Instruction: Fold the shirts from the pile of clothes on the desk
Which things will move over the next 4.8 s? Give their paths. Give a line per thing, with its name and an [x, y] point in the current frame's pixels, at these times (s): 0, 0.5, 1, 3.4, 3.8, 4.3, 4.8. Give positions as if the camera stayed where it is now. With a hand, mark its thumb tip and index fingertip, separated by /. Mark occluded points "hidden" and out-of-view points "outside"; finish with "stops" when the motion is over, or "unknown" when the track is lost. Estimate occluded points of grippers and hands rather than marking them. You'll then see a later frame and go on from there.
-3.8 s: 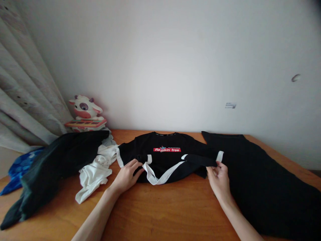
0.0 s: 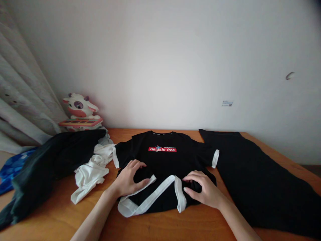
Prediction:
left hand: [148, 178]/[147, 168] [144, 170]/[143, 171] [143, 170]/[145, 171] [113, 149]/[115, 145] [118, 151]/[109, 145] [125, 151]/[123, 140] [129, 161]/[133, 152]
right hand: [185, 187]/[183, 182] [189, 178]/[191, 193] [170, 162]/[168, 164] [152, 157]/[154, 151] [161, 152]/[161, 146] [167, 145]/[168, 144] [150, 158]/[148, 153]

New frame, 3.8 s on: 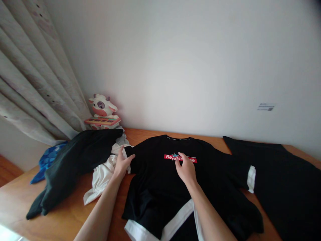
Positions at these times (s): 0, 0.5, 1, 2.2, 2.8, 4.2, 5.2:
black T-shirt with white trim and red logo: [178, 184] [178, 184] [180, 184] [180, 185] [180, 185] [182, 197] [183, 188]
left hand: [133, 153]/[125, 145] [141, 154]/[139, 142] [144, 165]/[148, 157] [137, 173]/[147, 168] [153, 173]/[148, 175] [148, 184]/[142, 185] [156, 152]/[157, 152]
right hand: [178, 159]/[178, 153] [186, 153]/[186, 151] [167, 166]/[165, 160] [177, 157]/[172, 158] [177, 161]/[176, 157] [178, 176]/[180, 173] [173, 160]/[178, 169]

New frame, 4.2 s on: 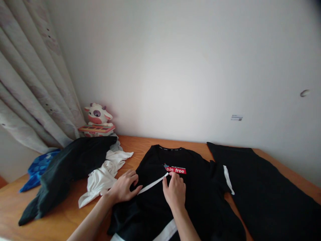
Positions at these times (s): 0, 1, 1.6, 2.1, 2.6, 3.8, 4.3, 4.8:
black T-shirt with white trim and red logo: [170, 194] [171, 189] [171, 188] [171, 190] [171, 191] [170, 190] [170, 189] [170, 188]
left hand: [141, 185]/[135, 186] [148, 157]/[149, 157] [148, 149]/[152, 149] [149, 149]/[151, 149] [157, 155]/[154, 151] [159, 161]/[155, 154] [160, 160]/[157, 154] [162, 163]/[157, 154]
right hand: [167, 177]/[169, 175] [163, 163]/[168, 171] [164, 165]/[166, 170] [165, 165]/[165, 167] [166, 165]/[166, 170] [167, 167]/[166, 166] [169, 164]/[167, 162] [170, 164]/[168, 163]

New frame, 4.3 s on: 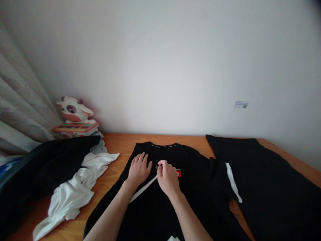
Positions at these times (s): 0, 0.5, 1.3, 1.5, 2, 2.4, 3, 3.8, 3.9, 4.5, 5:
left hand: [150, 162]/[147, 155] [153, 165]/[147, 154] [143, 175]/[144, 164] [144, 176]/[145, 164] [144, 177]/[146, 163] [141, 180]/[145, 166] [146, 172]/[146, 161] [143, 167]/[146, 162] [141, 166]/[144, 163] [181, 179]/[182, 170] [189, 187]/[190, 174]
right hand: [161, 167]/[158, 165] [161, 168]/[159, 165] [161, 168]/[158, 167] [160, 168]/[158, 168] [160, 169]/[158, 170] [160, 172]/[157, 173] [168, 168]/[173, 160] [171, 185]/[174, 172] [173, 184]/[174, 173] [189, 173]/[187, 166] [219, 169]/[224, 165]

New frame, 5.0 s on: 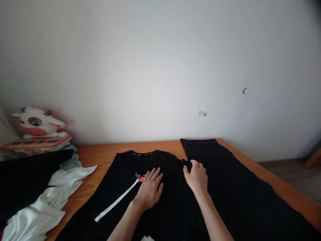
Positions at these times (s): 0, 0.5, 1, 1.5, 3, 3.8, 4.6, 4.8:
left hand: [164, 185]/[165, 175] [183, 211]/[185, 192] [166, 178]/[168, 175] [158, 172]/[162, 170] [172, 162]/[164, 156] [165, 161]/[163, 154] [150, 181]/[150, 177] [148, 179]/[150, 173]
right hand: [186, 166]/[190, 162] [193, 170]/[194, 173] [179, 172]/[176, 179] [180, 203]/[174, 179] [185, 211]/[179, 196] [182, 209]/[177, 193] [183, 203]/[178, 196] [186, 203]/[178, 196]

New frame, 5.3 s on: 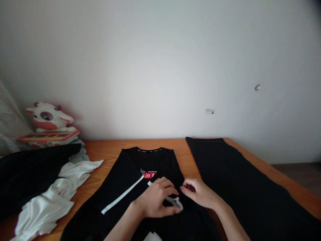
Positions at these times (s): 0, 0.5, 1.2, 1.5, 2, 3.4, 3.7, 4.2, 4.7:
left hand: [178, 209]/[180, 196] [179, 204]/[179, 198] [181, 202]/[180, 200] [185, 210]/[187, 194] [186, 214]/[189, 197] [151, 174]/[153, 172] [165, 184]/[167, 177] [166, 185]/[164, 173] [154, 176]/[147, 166]
right hand: [181, 189]/[185, 194] [195, 206]/[186, 194] [192, 202]/[191, 202] [182, 181]/[186, 188] [172, 155]/[166, 153] [171, 153]/[168, 150] [171, 153]/[169, 152] [169, 156]/[167, 156] [161, 159]/[165, 154]

